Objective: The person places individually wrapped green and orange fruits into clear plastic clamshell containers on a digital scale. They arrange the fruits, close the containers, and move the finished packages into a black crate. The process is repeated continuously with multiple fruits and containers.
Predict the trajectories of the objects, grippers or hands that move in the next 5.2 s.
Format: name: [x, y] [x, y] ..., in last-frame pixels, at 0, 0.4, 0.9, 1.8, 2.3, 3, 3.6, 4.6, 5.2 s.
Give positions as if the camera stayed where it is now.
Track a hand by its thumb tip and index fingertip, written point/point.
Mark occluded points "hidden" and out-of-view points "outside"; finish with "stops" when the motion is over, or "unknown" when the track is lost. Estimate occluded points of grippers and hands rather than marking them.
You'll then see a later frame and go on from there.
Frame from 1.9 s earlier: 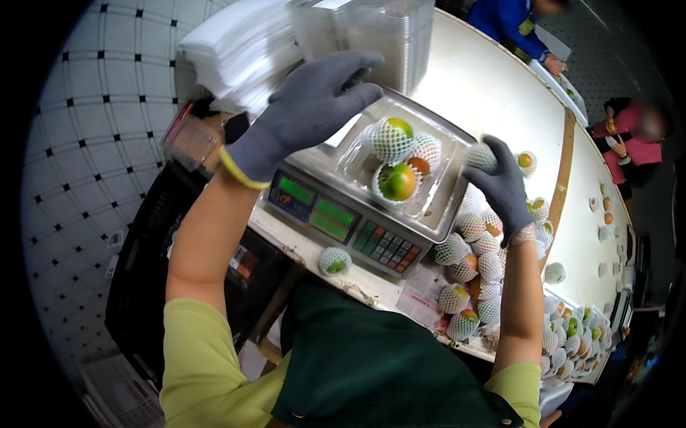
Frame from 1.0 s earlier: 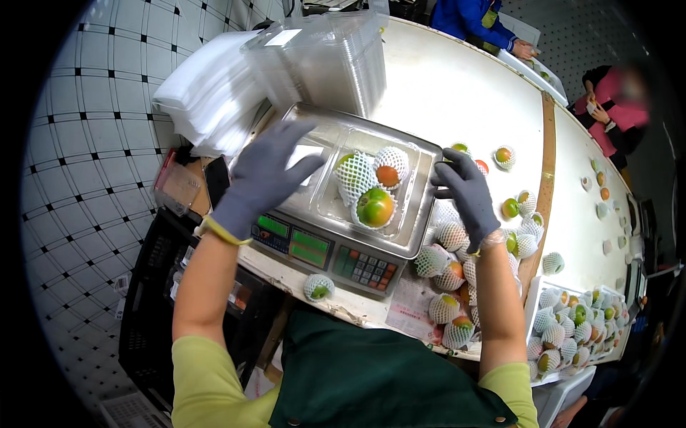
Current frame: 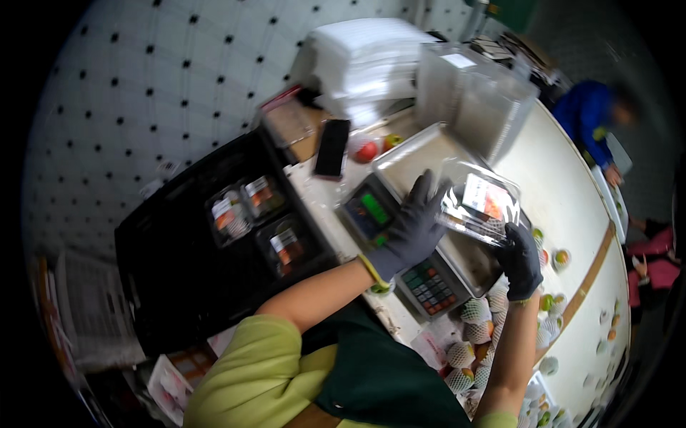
clear plastic clamshell container: [479, 201] [284, 192] [232, 219] [237, 224] stops
clear plastic clamshell container: hidden hidden hidden [453, 70] [460, 16] [469, 55] [443, 73] [448, 211] [452, 214]
orange fruit in foam net: [382, 222] [285, 215] hidden hidden hidden hidden hidden hidden hidden
green-orange fruit in foam net: [377, 205] [308, 175] hidden hidden hidden hidden hidden hidden hidden
left hand: [443, 222]/[445, 179] [250, 180]/[273, 170] [238, 230]/[234, 212] [474, 66]/[462, 59] [452, 19]/[457, 15] [487, 36]/[483, 48] [469, 190]/[460, 177] [445, 301]/[457, 281] [443, 319]/[461, 305]
right hand: [498, 236]/[499, 226] [347, 293]/[357, 263] [459, 328]/[457, 321] [504, 359]/[505, 357] [525, 327]/[524, 325] [505, 103]/[516, 90] [495, 91]/[494, 88] [512, 127]/[519, 119] [518, 249]/[526, 231]

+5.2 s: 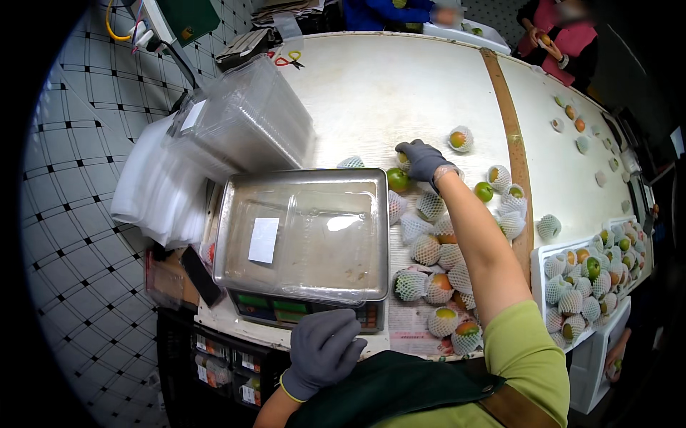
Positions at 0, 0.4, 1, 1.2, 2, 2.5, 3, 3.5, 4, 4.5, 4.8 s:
green-orange fruit in foam net: [406, 157] [428, 227] [419, 318] [417, 319] [433, 312] [432, 314] [419, 315] [419, 317] [328, 236] [313, 213] [310, 219]
green-orange fruit: [398, 179] [398, 179] [398, 179] [398, 179] [398, 179] [398, 179] [398, 179] [398, 179] [398, 179] [389, 181] [400, 194]
left hand: [363, 340]/[359, 324] [416, 301]/[411, 269] [396, 313]/[415, 295] [394, 315]/[414, 300] [404, 309]/[405, 299] [415, 322]/[413, 302] [408, 322]/[412, 295] [421, 341]/[409, 291] [352, 259]/[321, 207] [308, 229]/[300, 200] [384, 269]/[360, 218]
right hand: [408, 171]/[401, 147] [430, 250]/[433, 203] [443, 299]/[452, 293] [442, 304]/[452, 299] [452, 306]/[432, 291] [424, 332]/[440, 297] [443, 320]/[445, 303] [440, 327]/[441, 291] [433, 197]/[440, 173] [386, 191]/[387, 170] [410, 184]/[398, 176]

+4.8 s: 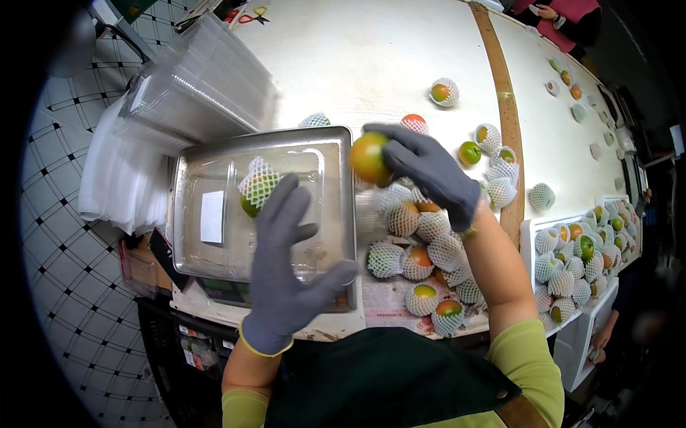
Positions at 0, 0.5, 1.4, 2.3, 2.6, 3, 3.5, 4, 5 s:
green-orange fruit: [371, 157] [372, 310] [407, 287] [406, 301] [348, 318] [267, 221] [270, 214] stops
white foam net sleeve: [392, 198] [389, 183] [412, 307] [399, 303] [351, 318] [267, 211] stops
orange-green fruit in foam net: [402, 219] [402, 219] [402, 219] [402, 219] [402, 219] [402, 219] [401, 212] [395, 301] [370, 303]
left hand: [349, 254]/[314, 192] [372, 340]/[377, 263] [400, 334]/[393, 310] [378, 327]/[373, 304] [363, 339]/[355, 313] [267, 235]/[254, 209] [386, 323]/[387, 300] [376, 300]/[381, 279] [346, 298]/[374, 281]
right hand: [383, 145]/[371, 134] [404, 178]/[401, 171] [387, 301]/[417, 264] [417, 314]/[408, 285] [405, 310]/[389, 314] [465, 254]/[463, 245] [398, 230]/[396, 196] [396, 318]/[400, 277] [404, 303]/[408, 300]

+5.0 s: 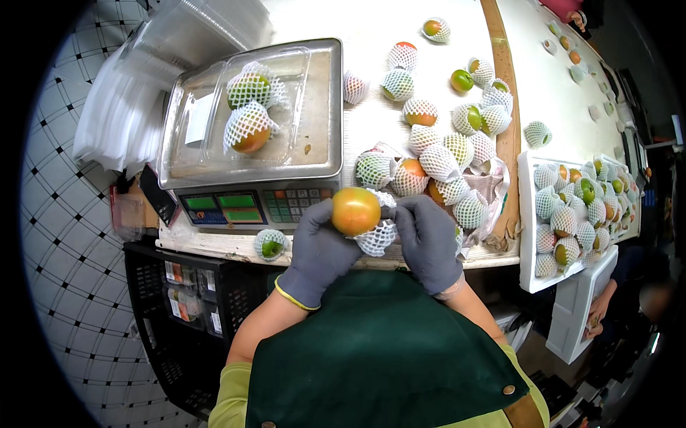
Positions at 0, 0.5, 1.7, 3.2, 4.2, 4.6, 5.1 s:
orange-green fruit in foam net: [357, 212] [334, 182] hidden [208, 155] [416, 206] stops
green-orange fruit in foam net: [435, 30] [435, 30] [435, 30] [434, 39] [392, 226] [386, 225] [382, 226]
left hand: [331, 203]/[362, 190] [345, 199]/[313, 138] [285, 115]/[298, 63] [238, 167]/[215, 105] [372, 216]/[380, 200] [357, 198]/[360, 200] [356, 204]/[360, 204]
right hand: [395, 212]/[399, 208] [377, 219]/[385, 193] [375, 224]/[376, 206] [425, 38]/[441, 30] [402, 230]/[375, 216] [414, 230]/[378, 212] [402, 244]/[378, 200]

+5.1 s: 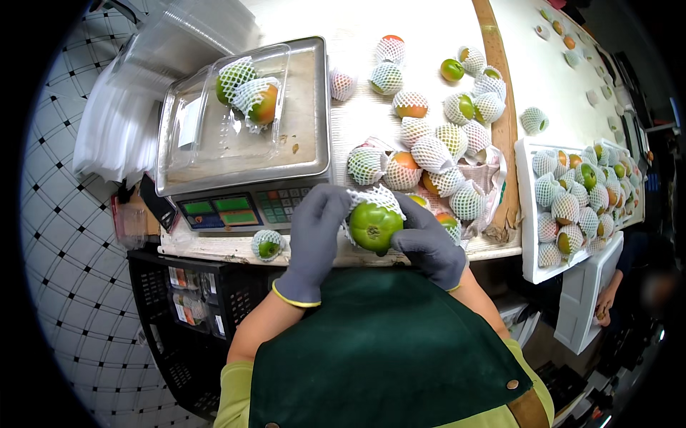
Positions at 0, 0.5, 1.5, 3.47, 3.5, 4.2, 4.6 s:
clear plastic clamshell container: [228, 112] [228, 112] [228, 112] [156, 145] [143, 160] [208, 332] hidden
green-orange fruit in foam net: [236, 82] [236, 82] [236, 82] [146, 137] [145, 138] hidden hidden
green-orange fruit in foam net: [374, 221] [366, 209] [275, 179] hidden hidden hidden hidden
left hand: [347, 200]/[352, 200] [351, 215]/[354, 189] [292, 198]/[272, 151] [177, 188]/[160, 170] [163, 202]/[158, 174] [209, 341]/[200, 343] [127, 148]/[123, 137]
right hand: [394, 239]/[370, 195] [389, 214]/[383, 193] [345, 245]/[341, 184] [253, 99]/[242, 107] [230, 127]/[225, 128] [345, 176]/[339, 173] [384, 196]/[376, 184]

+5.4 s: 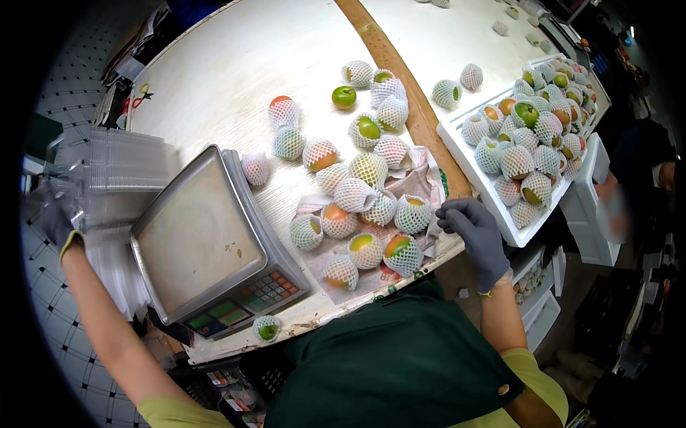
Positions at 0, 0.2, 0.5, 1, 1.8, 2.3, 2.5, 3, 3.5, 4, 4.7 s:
clear plastic clamshell container: [66, 182] [57, 175] [184, 240] [189, 245] stops
green-yellow fruit in foam net: [369, 169] [369, 169] [366, 171] [362, 248] [365, 275] [325, 272] [326, 278] [337, 278] [184, 213] stops
orange-green fruit in foam net: [339, 219] [339, 219] [339, 219] [339, 219] [339, 219] [339, 219] [339, 219] [339, 219] [336, 222] [352, 225] [341, 286]
left hand: [52, 181]/[55, 185] [72, 217]/[72, 209] [233, 258]/[215, 256] [376, 274]/[349, 223] [324, 255]/[325, 251] [305, 267]/[323, 236] [319, 279]/[321, 241] [349, 305]/[343, 288] [194, 226]/[179, 186] [278, 271]/[257, 226] [327, 279]/[316, 265]
right hand: [447, 212]/[442, 206] [410, 191]/[402, 174] [380, 171]/[354, 161] [379, 217]/[346, 223] [395, 264]/[351, 256] [358, 265]/[364, 250] [354, 269]/[360, 260] [345, 296]/[329, 263] [342, 229]/[334, 204] [346, 243]/[340, 213] [345, 292]/[331, 269]

